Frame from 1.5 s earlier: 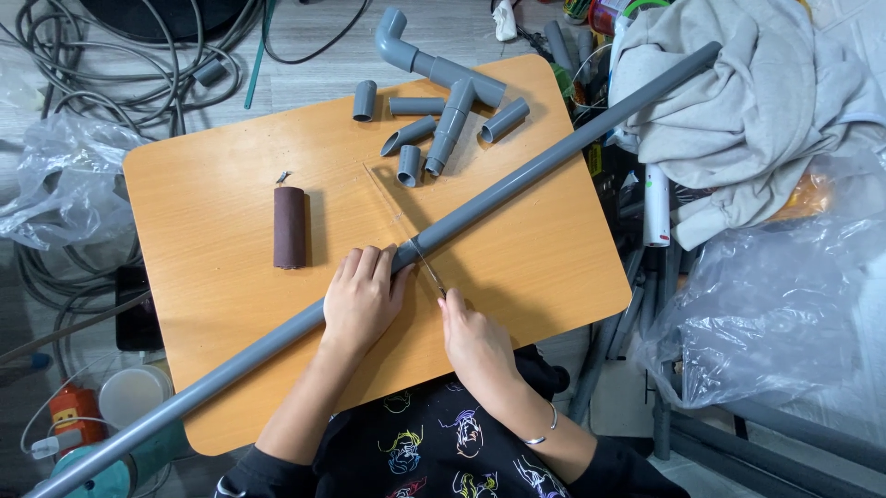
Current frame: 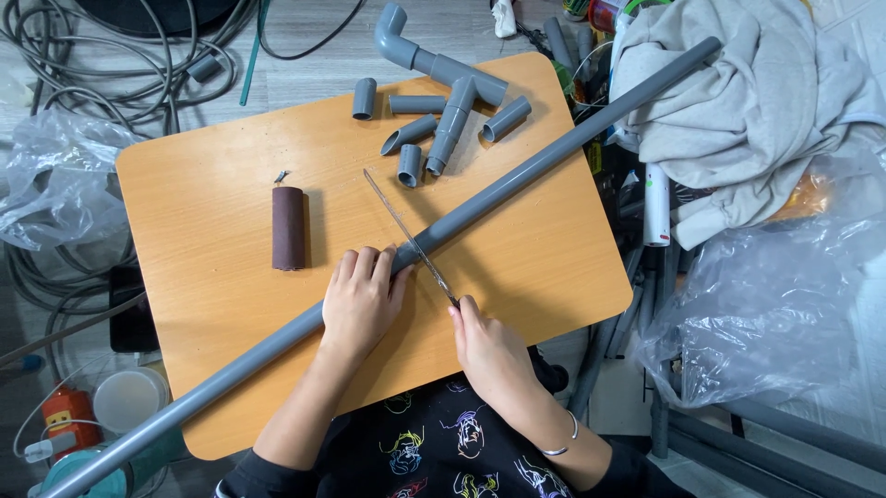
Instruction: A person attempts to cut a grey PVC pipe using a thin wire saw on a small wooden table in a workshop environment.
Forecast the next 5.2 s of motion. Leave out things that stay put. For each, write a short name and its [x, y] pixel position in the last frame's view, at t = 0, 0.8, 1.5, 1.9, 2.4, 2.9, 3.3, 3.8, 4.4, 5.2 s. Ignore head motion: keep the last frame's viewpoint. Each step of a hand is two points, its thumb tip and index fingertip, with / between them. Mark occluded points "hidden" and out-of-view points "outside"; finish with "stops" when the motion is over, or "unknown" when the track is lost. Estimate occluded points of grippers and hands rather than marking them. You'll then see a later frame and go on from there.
thin hand saw with black handle: [428, 264] [432, 277] [422, 248] [402, 246] [435, 247] [431, 256] [434, 265] [434, 263] [442, 277] [436, 276]
right hand: [451, 318]/[462, 316] [458, 330]/[470, 338] [445, 295]/[454, 289] [437, 301]/[448, 294] [468, 304]/[470, 303] [463, 315]/[468, 309] [460, 326]/[463, 320] [457, 316]/[465, 311] [469, 335]/[476, 334] [461, 327]/[470, 319]

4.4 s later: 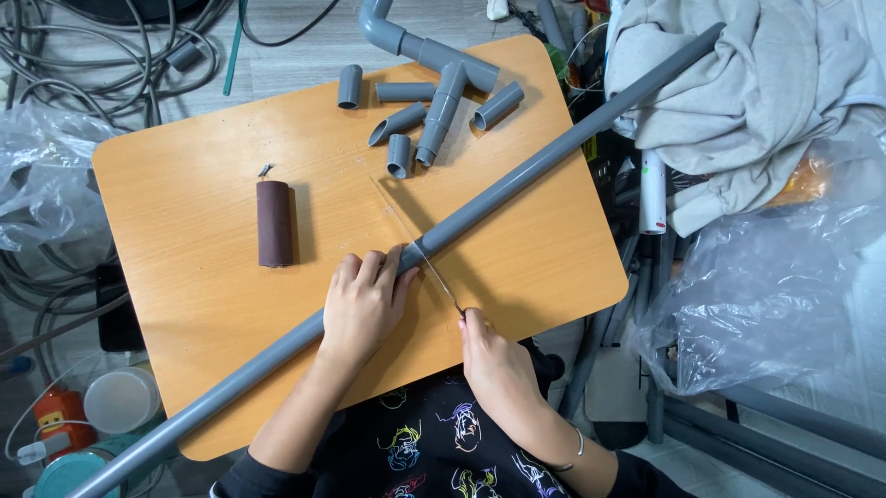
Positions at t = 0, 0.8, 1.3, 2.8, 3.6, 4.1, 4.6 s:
thin hand saw with black handle: [433, 273] [427, 272] [427, 271] [408, 246] [424, 268] stops
left hand: [413, 270]/[396, 247] [405, 262]/[384, 246] stops
right hand: [462, 331]/[469, 330] [454, 323]/[463, 314] [454, 327]/[463, 327] [431, 297]/[441, 297] [446, 321]/[458, 320] [446, 324]/[460, 324] [448, 320]/[461, 328]

